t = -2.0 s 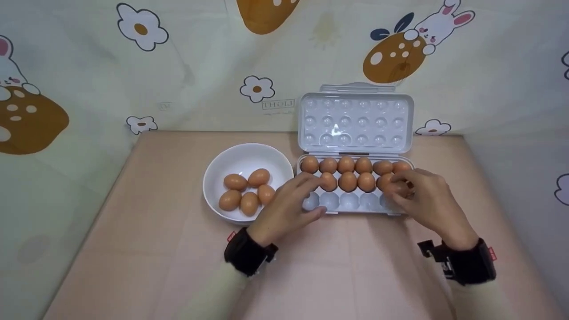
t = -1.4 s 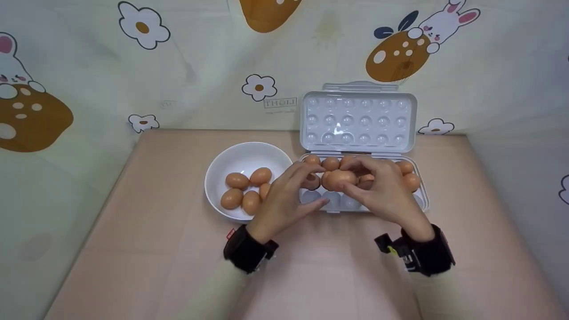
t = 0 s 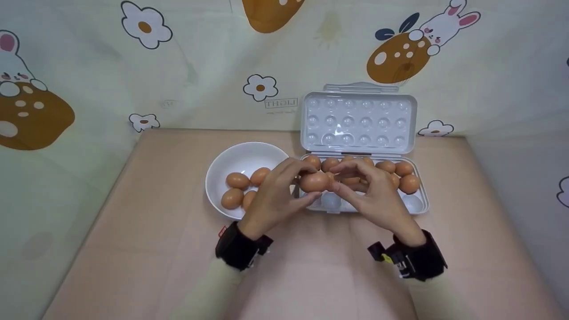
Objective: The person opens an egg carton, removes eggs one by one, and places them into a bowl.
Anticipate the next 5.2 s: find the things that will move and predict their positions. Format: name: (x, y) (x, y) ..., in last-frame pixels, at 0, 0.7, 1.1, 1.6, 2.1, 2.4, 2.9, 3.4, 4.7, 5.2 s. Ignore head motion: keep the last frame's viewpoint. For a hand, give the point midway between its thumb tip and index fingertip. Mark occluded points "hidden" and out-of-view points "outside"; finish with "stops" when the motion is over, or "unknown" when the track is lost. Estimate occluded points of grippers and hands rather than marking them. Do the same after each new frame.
brown egg: (315, 182) (270, 152) (255, 155) (251, 160) (247, 166) (245, 169) (243, 172) (238, 171) stops
left hand: (313, 183) (269, 156) (255, 159) (246, 162) (245, 168) (244, 171) (243, 172) (245, 171) (284, 186) (282, 186)
right hand: (329, 180) (330, 176) (331, 176) (331, 177) (328, 179) (328, 179) (327, 180) (326, 179) (300, 184) (297, 183)

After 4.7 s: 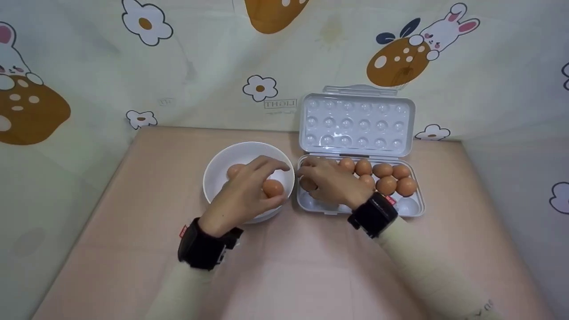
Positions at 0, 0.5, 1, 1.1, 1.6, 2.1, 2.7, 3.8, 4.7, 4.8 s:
brown egg: (308, 184) (306, 184) (306, 185) (306, 184) (314, 167) (317, 172) (310, 182) (280, 170) (228, 169) (225, 170)
left hand: (282, 187) (281, 187) (280, 186) (280, 185) (282, 179) (295, 179) (307, 183) (278, 173) (225, 173) (224, 173)
right hand: (298, 185) (295, 184) (302, 186) (302, 185) (314, 174) (316, 174) (309, 182) (320, 176) stops

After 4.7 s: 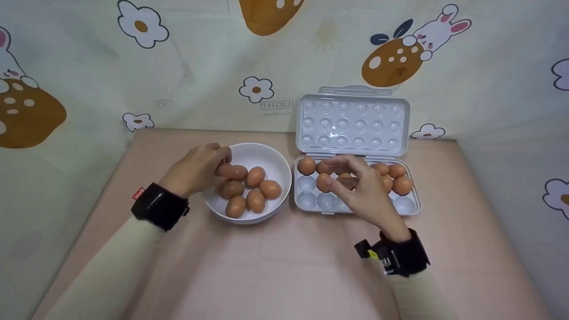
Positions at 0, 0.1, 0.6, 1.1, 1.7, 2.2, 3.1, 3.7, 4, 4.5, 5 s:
brown egg: (225, 170) (222, 171) (225, 175) (224, 180) (224, 184) stops
left hand: (223, 174) (221, 174) (222, 175) (220, 179) (222, 184) (225, 181) (282, 180) (291, 183) (291, 183) (289, 183) (289, 178)
right hand: (321, 174) (321, 174) (321, 174) (319, 175) (322, 174) (326, 174) (314, 181) (319, 190) (320, 191) (320, 189) (316, 178)

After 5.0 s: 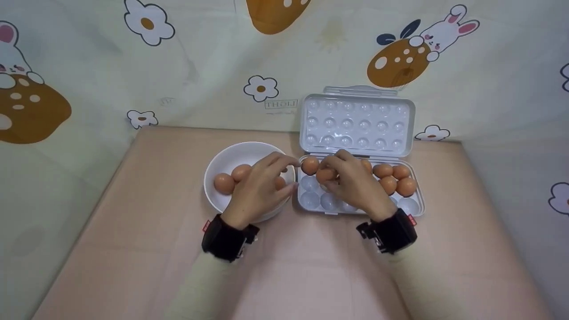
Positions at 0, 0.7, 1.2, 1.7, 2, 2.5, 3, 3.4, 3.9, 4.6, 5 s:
brown egg: (326, 175) (324, 174) (319, 181) (318, 185) (308, 178) (265, 167) (226, 184) (224, 191) (227, 195) stops
left hand: (293, 177) (310, 178) (315, 183) (317, 186) (306, 180) (262, 171) (226, 188) (221, 195) (226, 197) (225, 197) (228, 193)
right hand: (320, 178) (321, 175) (316, 180) (316, 184) (318, 181) (335, 174) stops

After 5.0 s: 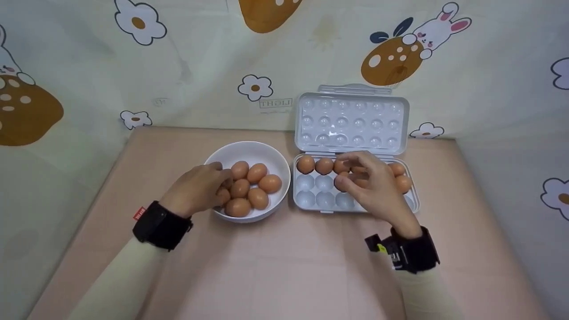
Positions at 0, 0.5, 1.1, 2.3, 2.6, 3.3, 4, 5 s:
brown egg: (342, 182) (342, 182) (342, 182) (342, 180) (335, 173) (319, 180) (300, 173) (255, 154)
left hand: (223, 193) (257, 183) (299, 182) (304, 182) (307, 180) (315, 185) (300, 175) (253, 157)
right hand: (333, 172) (334, 180) (339, 190) (335, 181) (329, 176) (314, 179) (319, 175) (330, 173)

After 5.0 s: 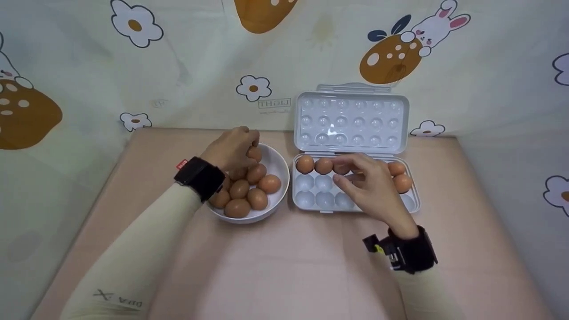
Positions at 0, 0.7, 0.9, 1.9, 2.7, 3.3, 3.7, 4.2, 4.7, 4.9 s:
brown egg: (359, 180) (359, 180) (359, 180) (359, 180) (361, 182) (360, 182) (361, 181) (357, 173) (335, 178) (328, 182)
left hand: (252, 158) (250, 157) (250, 157) (288, 164) (316, 189) (316, 191) (315, 188) (316, 185) (323, 184) (326, 186)
right hand: (329, 173) (334, 171) (337, 170) (352, 175) (355, 184) (356, 187) (354, 181) (352, 176) (331, 177) (326, 181)

